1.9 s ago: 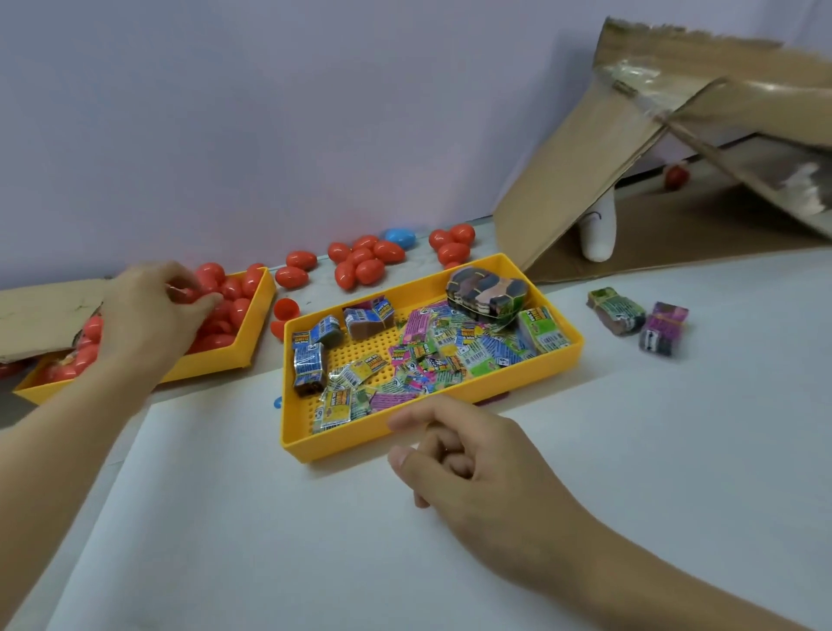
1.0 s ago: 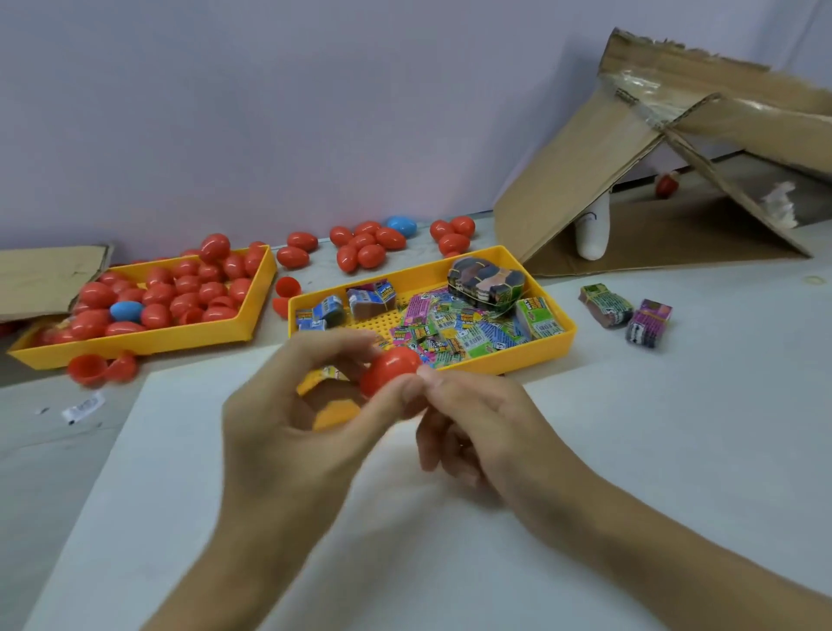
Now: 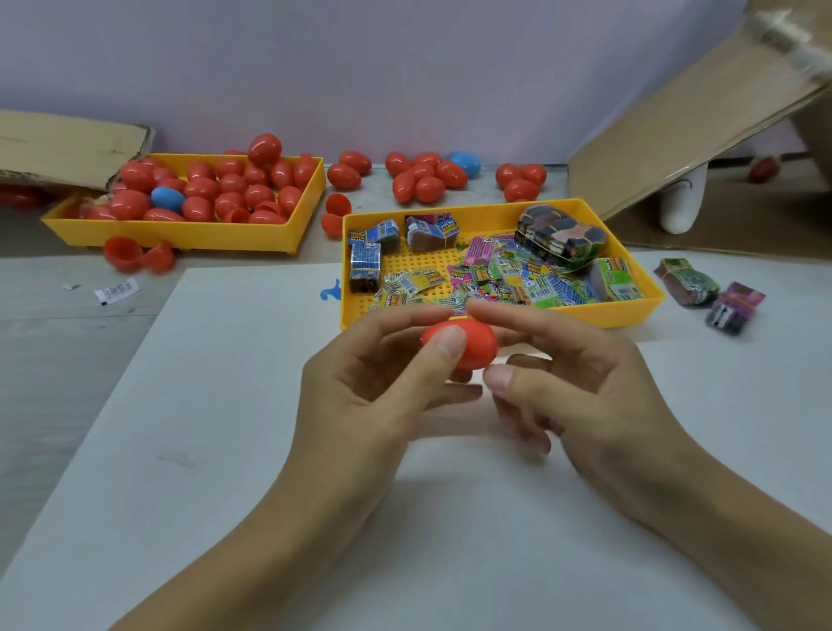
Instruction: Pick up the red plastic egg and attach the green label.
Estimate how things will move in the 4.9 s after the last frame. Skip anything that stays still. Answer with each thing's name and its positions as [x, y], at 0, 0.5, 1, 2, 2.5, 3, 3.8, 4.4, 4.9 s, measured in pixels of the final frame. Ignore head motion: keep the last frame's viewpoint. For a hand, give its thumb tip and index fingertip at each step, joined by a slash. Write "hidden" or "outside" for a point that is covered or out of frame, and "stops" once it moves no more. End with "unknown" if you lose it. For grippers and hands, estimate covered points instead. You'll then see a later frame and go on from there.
red plastic egg: [463, 343] [467, 337] [469, 345] [471, 361] [475, 364] [463, 337] [412, 398] [387, 387] [407, 399]
green label sleeve: hidden hidden hidden hidden hidden hidden [506, 363] [490, 358] [496, 352]
left hand: [455, 344]/[461, 316] [445, 330]/[460, 329] [480, 382]/[431, 333] [441, 301]/[463, 351] [484, 388]/[461, 321] [463, 352]/[464, 314] [491, 376]/[495, 330] [462, 349]/[472, 338] [494, 360]/[483, 370]
right hand: [485, 378]/[464, 302] [479, 378]/[472, 318] [494, 356]/[476, 322] [480, 399]/[462, 333] [491, 363]/[477, 346] [481, 367]/[525, 255] [528, 379]/[502, 293] [544, 336]/[498, 305] [502, 373]/[491, 368]

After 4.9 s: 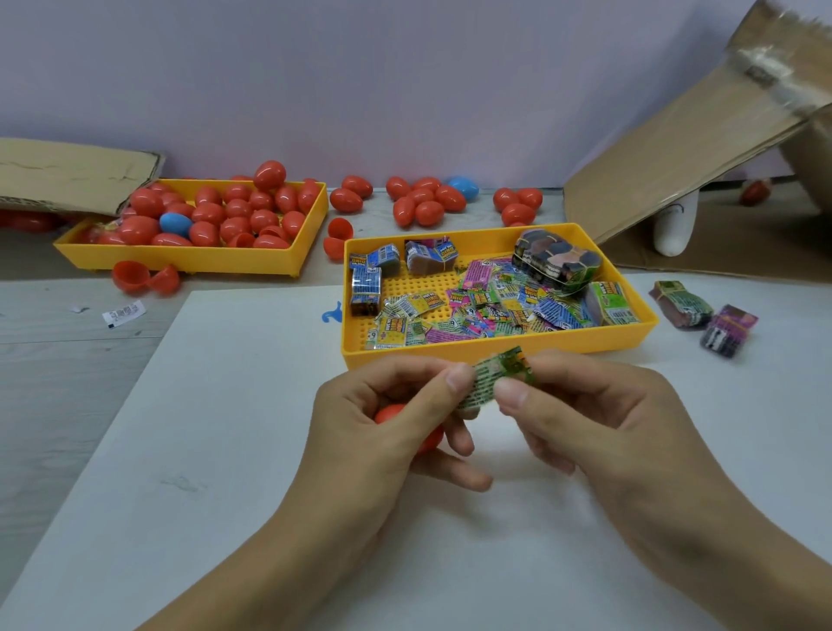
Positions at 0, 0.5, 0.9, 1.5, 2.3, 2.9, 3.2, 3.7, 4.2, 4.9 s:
red plastic egg: [406, 424] [403, 428] [432, 453] [415, 436] [416, 439] [422, 443] [420, 446] [432, 397] [463, 378] [470, 380]
green label sleeve: [493, 379] [504, 392] [499, 408] [506, 416] [505, 411] [503, 400] [495, 423] [512, 404] [521, 400] [526, 395]
left hand: [490, 386]/[480, 395] [488, 404]/[489, 409] [484, 425]/[484, 424] [512, 419]/[493, 415] [510, 414]/[505, 415] [513, 440]/[495, 412] [485, 391]/[486, 414] [440, 438]/[432, 376] [494, 412]/[478, 342] [488, 408]/[475, 360]
right hand: [498, 400]/[487, 394] [499, 413]/[495, 407] [525, 426]/[513, 410] [523, 415]/[530, 416] [515, 411]/[532, 419] [500, 389]/[509, 381] [500, 405]/[483, 391] [540, 393]/[507, 369] [546, 384]/[513, 359] [549, 381]/[521, 356]

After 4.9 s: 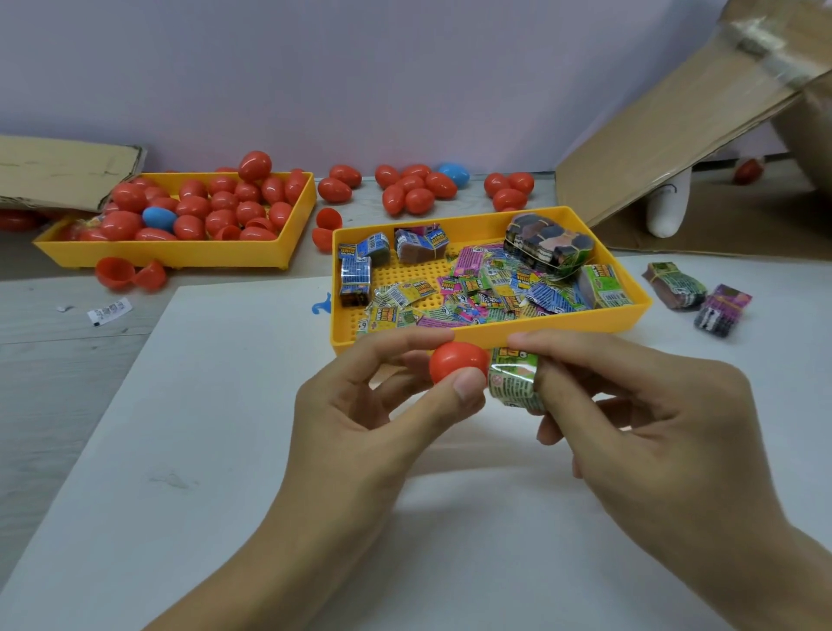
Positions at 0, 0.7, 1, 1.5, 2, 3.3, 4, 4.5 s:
red plastic egg: [459, 366] [469, 370] [470, 379] [468, 379] [471, 379] [463, 382] [480, 375] [463, 375]
left hand: [477, 393]/[463, 346] [460, 381]/[470, 334] [469, 389]/[479, 345] [496, 416]/[481, 333] [493, 409]/[485, 339] [488, 405]/[476, 321] [473, 377]/[475, 330] [481, 396]/[464, 334]
right hand: [539, 365]/[510, 340] [539, 366]/[506, 339] [540, 371]/[509, 347] [532, 377]/[509, 350] [527, 370]/[514, 353] [516, 377]/[490, 362] [543, 338]/[472, 380] [508, 370]/[470, 373]

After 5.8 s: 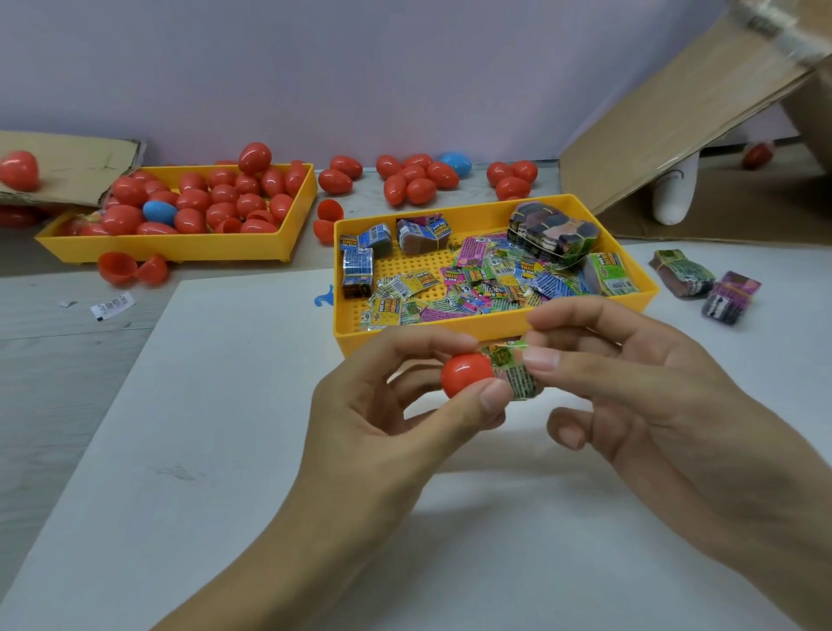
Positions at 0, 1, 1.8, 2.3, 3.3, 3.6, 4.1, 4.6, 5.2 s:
red plastic egg: [469, 376] [468, 387] [470, 385] [474, 387] [490, 401] [476, 388] [471, 390] [462, 387] [457, 378]
green label sleeve: [512, 370] [505, 375] [506, 381] [511, 378] [527, 384] [522, 380] [515, 380] [509, 383] [502, 379]
left hand: [507, 401]/[486, 353] [507, 414]/[494, 370] [489, 406]/[485, 339] [496, 406]/[487, 343] [528, 421]/[506, 361] [510, 413]/[499, 357] [506, 413]/[499, 354] [489, 410]/[490, 349] [485, 397]/[472, 314]
right hand: [525, 396]/[525, 328] [538, 382]/[497, 327] [528, 408]/[494, 338] [537, 409]/[493, 331] [524, 396]/[495, 341] [522, 435]/[497, 337] [550, 390]/[494, 363] [546, 384]/[493, 359] [519, 413]/[485, 367]

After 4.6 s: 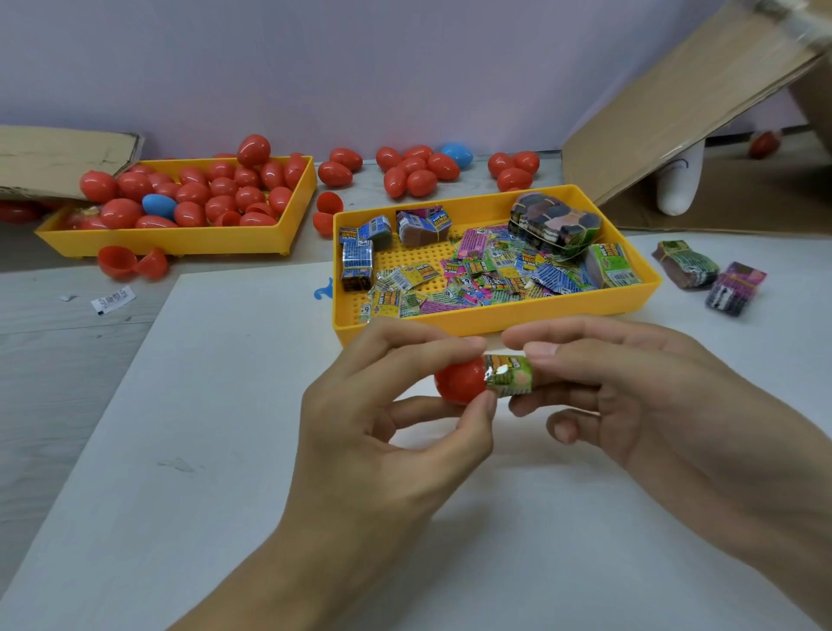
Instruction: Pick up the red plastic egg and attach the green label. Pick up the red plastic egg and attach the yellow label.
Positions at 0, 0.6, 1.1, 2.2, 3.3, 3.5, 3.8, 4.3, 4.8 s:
red plastic egg: [462, 379] [456, 369] [481, 372] [507, 369] [492, 374] [483, 360] [496, 351] [492, 353] outside
green label sleeve: [508, 375] [502, 371] [526, 383] [538, 384] [489, 374] [493, 357] [500, 350] [507, 354] outside
left hand: [489, 402]/[489, 340] [484, 389]/[470, 305] [503, 399]/[482, 330] [503, 399]/[492, 311] [474, 345]/[493, 337] [499, 398]/[465, 303] [491, 399]/[462, 284] [483, 381]/[485, 299] [461, 369]/[465, 349]
right hand: [545, 375]/[492, 351] [518, 405]/[484, 359] [536, 376]/[487, 368] [543, 362]/[479, 358] [493, 414]/[522, 374] [496, 405]/[520, 328] [496, 383]/[513, 339] [502, 346]/[500, 314] outside

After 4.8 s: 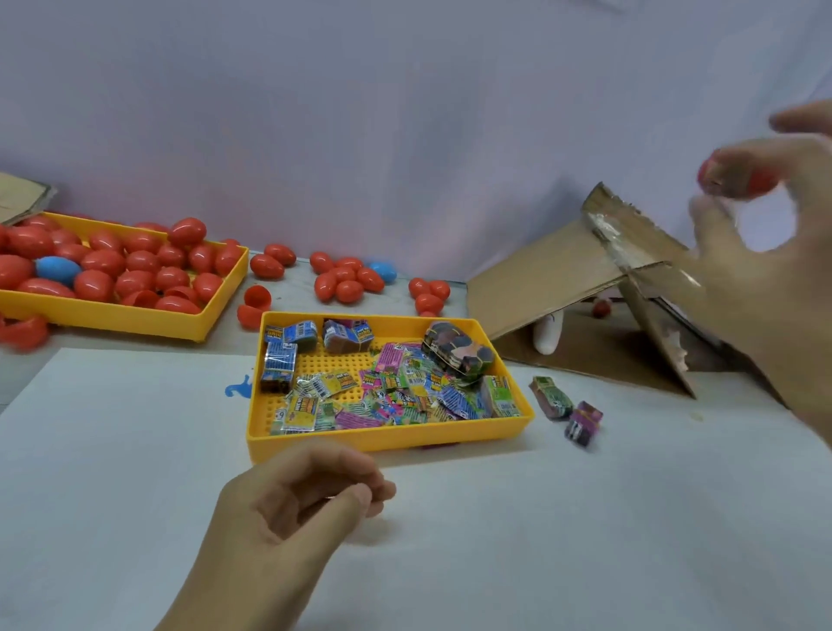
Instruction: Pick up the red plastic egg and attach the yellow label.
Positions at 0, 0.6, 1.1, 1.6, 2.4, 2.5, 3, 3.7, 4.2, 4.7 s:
red plastic egg: hidden hidden hidden [323, 322] [379, 470] [375, 470] [396, 453] [375, 440] [406, 422] [448, 210]
left hand: [370, 490]/[378, 474] [344, 449]/[341, 440] [178, 267]/[187, 279] [310, 321]/[319, 291] [333, 409]/[359, 486] [335, 414]/[362, 472] [387, 482]/[378, 430] [367, 455]/[380, 410] [382, 395]/[398, 409] [457, 201]/[427, 168]
right hand: [706, 191]/[714, 170] [364, 465]/[366, 480] [371, 466]/[358, 466] [390, 436]/[369, 465] [388, 479]/[374, 491] [375, 497]/[367, 481] [422, 428]/[383, 449] [419, 443]/[389, 423] [427, 426]/[415, 406] [511, 194]/[448, 231]

